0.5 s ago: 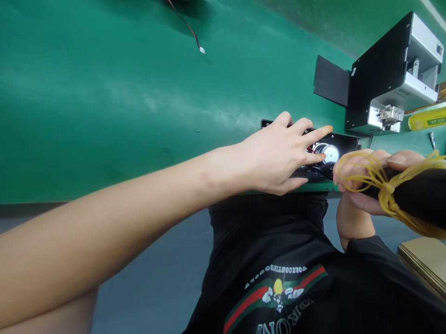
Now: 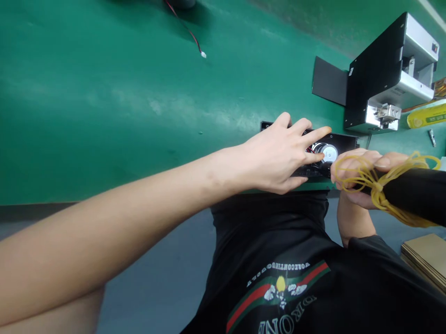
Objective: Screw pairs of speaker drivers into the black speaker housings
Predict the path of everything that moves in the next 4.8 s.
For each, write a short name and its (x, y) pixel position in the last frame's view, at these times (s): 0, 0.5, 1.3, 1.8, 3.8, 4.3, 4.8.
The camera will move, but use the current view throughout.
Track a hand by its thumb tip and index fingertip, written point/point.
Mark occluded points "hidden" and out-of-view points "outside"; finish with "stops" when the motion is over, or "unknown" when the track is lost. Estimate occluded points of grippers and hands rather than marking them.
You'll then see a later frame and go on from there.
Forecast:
black electric screwdriver with yellow cord: hidden outside outside outside hidden (408, 169) hidden
black speaker housing with two fitted drivers: (312, 152) (308, 156) (303, 154) (305, 153) (307, 156) stops
left hand: (304, 178)/(322, 159) (298, 170)/(307, 162) (270, 167)/(301, 148) (266, 170)/(307, 143) (289, 175)/(300, 152) (288, 174)/(300, 152) (300, 165)/(302, 169)

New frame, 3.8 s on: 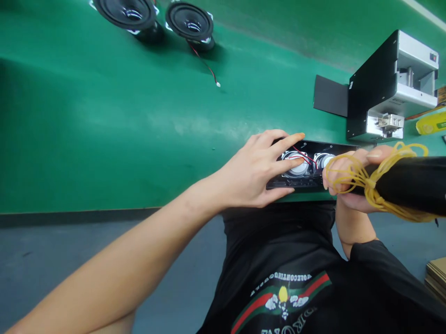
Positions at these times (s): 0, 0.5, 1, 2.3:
black electric screwdriver with yellow cord: hidden (406, 181) hidden outside
left hand: (291, 185)/(302, 163) (290, 184)/(302, 163) (301, 175)/(303, 179) (302, 178)/(296, 182)

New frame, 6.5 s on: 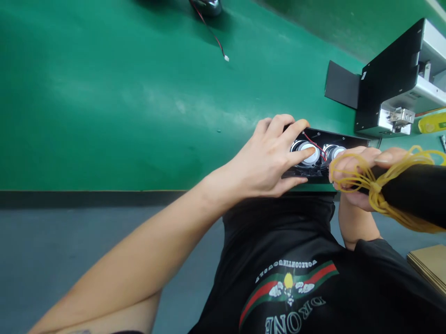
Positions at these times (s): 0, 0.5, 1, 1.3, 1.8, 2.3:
black electric screwdriver with yellow cord: (404, 190) (416, 184) outside outside outside outside
black speaker housing with two fitted drivers: (321, 156) (320, 156) (309, 155) (309, 155) (307, 155) (304, 156)
left hand: (301, 175)/(312, 153) (300, 173)/(311, 153) (285, 163)/(299, 149) (280, 162)/(304, 145) (278, 160)/(306, 143) (276, 162)/(295, 147)
right hand: (347, 174)/(347, 177) (358, 190)/(342, 177) unknown

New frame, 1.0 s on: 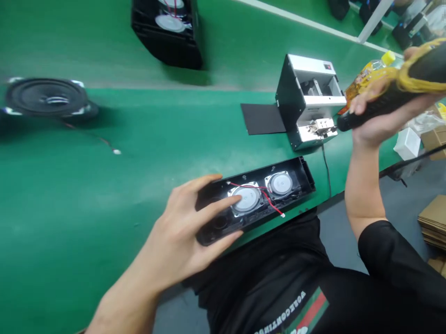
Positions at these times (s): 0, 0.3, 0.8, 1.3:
black electric screwdriver with yellow cord: (377, 128) (403, 85) (398, 75) (411, 87)

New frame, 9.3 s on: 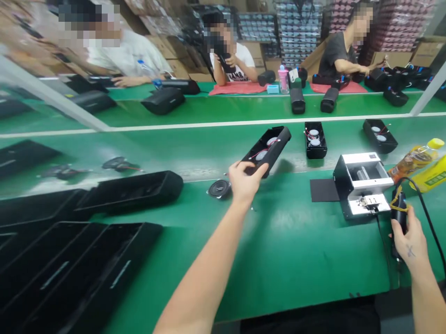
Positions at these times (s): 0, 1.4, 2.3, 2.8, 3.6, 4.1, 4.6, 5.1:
black speaker housing: (118, 274) (123, 272) (309, 268) (306, 265) stops
round speaker driver with red wire: (219, 189) (219, 189) (219, 189) (226, 186) (242, 235) (242, 238) (288, 268) (298, 265)
round speaker driver with red wire: hidden (232, 194) (250, 186) (282, 185) (297, 205) (316, 240) (321, 254) (323, 255)
left hand: (261, 161)/(253, 162) (152, 276)/(158, 271) (334, 331)/(324, 284) (235, 183)/(226, 178) (238, 220)/(238, 230) (241, 246)/(239, 231) (286, 277)/(288, 257) (294, 276)/(297, 257)
right hand: (390, 219)/(404, 205) (347, 215)/(340, 196) (238, 187)/(248, 185) (280, 188)/(280, 179) (300, 211)/(293, 198) (327, 251)/(314, 223) (329, 264)/(317, 248) (327, 267)/(319, 249)

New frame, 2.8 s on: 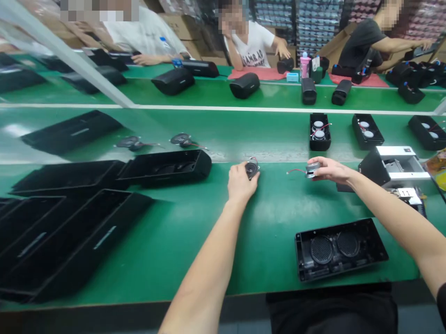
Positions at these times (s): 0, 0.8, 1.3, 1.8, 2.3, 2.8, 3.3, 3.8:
round speaker driver with red wire: (252, 169) (268, 215) (273, 216) (324, 245) (328, 245) stops
round speaker driver with red wire: (311, 171) (322, 191) (358, 220) (358, 234) (352, 238) stops
left hand: (260, 167)/(251, 161) (266, 201)/(264, 211) (275, 223)/(268, 210) (323, 252)/(322, 236) (325, 254)/(325, 238) (325, 255)/(324, 238) (327, 255)/(326, 240) (327, 251)/(325, 238)
right hand: (307, 173)/(305, 166) (323, 198)/(315, 185) (363, 232)/(351, 206) (363, 245)/(351, 229) (355, 248)/(346, 233) stops

